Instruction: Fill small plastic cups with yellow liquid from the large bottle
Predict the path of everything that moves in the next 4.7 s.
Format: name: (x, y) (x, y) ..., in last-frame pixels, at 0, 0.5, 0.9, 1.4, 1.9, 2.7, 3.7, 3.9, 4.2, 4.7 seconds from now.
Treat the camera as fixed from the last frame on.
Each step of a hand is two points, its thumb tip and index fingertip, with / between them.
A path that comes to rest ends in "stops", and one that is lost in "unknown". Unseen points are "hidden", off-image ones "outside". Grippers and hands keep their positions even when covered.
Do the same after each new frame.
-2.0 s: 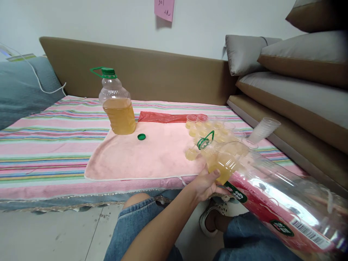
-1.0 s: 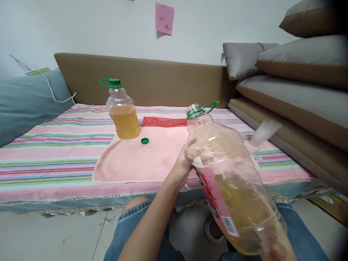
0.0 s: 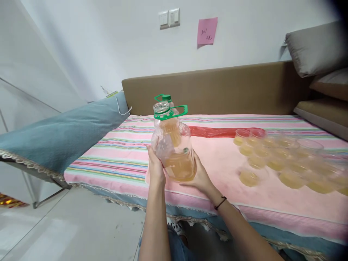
stack of empty plastic cups: outside outside outside outside outside outside outside outside outside (328, 197)
small clear plastic cup: (249, 175) (249, 175) (249, 175) (252, 173) (267, 173) (272, 170) (270, 169) stops
left hand: (148, 144)/(159, 136) (161, 143)/(161, 137) (215, 164)/(209, 149) (261, 183)/(245, 170) unknown
right hand: (178, 184)/(190, 149) (178, 181)/(191, 148) (280, 171)/(282, 156) (272, 186)/(262, 173) (282, 184)/(274, 171) (286, 183)/(278, 170) outside outside outside (341, 222)/(308, 194)

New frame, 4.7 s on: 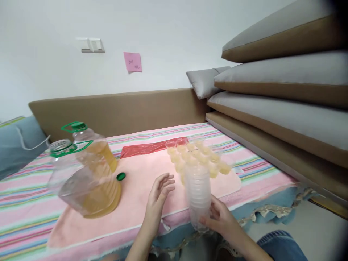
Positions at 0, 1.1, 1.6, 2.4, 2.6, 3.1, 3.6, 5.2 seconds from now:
large uncapped plastic bottle with red label: (84, 185) (84, 185) (84, 185) (84, 185) (84, 185) (84, 185) (84, 185) (170, 235)
stack of empty plastic cups: (199, 196) (209, 195) (250, 149) (243, 150) stops
small clear plastic cup: hidden (154, 186) (167, 185) (168, 189) (166, 190) (167, 193) hidden hidden
left hand: (167, 186)/(168, 177) (146, 180)/(136, 172) (168, 183)/(154, 172) (172, 188)/(156, 173) (173, 189)/(157, 174) (175, 194)/(159, 178) (108, 198)/(99, 191) outside/(161, 207)
right hand: (201, 216)/(196, 195) (210, 213)/(207, 195) (241, 156)/(248, 152) (250, 164)/(268, 157) (240, 175)/(259, 162) (193, 189)/(209, 167) (141, 197)/(147, 179) (184, 257)/(179, 206)

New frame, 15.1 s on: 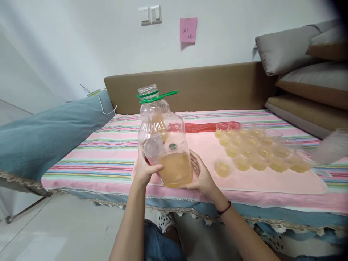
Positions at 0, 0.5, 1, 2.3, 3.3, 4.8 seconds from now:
large uncapped plastic bottle with red label: (165, 141) (155, 141) (156, 144) (156, 139) stops
small clear plastic cup: (223, 167) (223, 167) (223, 167) (220, 155) (207, 128) (211, 126)
left hand: (163, 165)/(149, 136) (159, 155)/(147, 139) (162, 155)/(137, 137) (224, 155)/(208, 139) (212, 129)/(200, 120) (227, 152)/(223, 163)
right hand: (180, 188)/(189, 151) (161, 175)/(171, 145) (171, 178)/(181, 145) (240, 177)/(235, 175) (235, 178)/(231, 175) (337, 152)/(328, 151)

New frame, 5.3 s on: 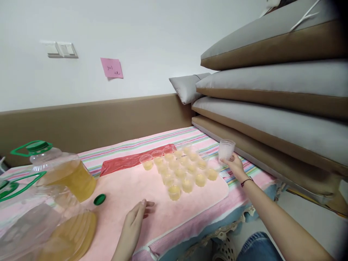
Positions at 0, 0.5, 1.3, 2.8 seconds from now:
stack of empty plastic cups: (226, 152) (219, 174) (172, 244) (228, 158)
left hand: (147, 198)/(154, 205) (157, 202)/(160, 201) (139, 222)/(135, 193) (143, 211)/(135, 198)
right hand: (222, 153)/(227, 153) (217, 184)/(216, 171) outside/(173, 240) (233, 161)/(247, 154)

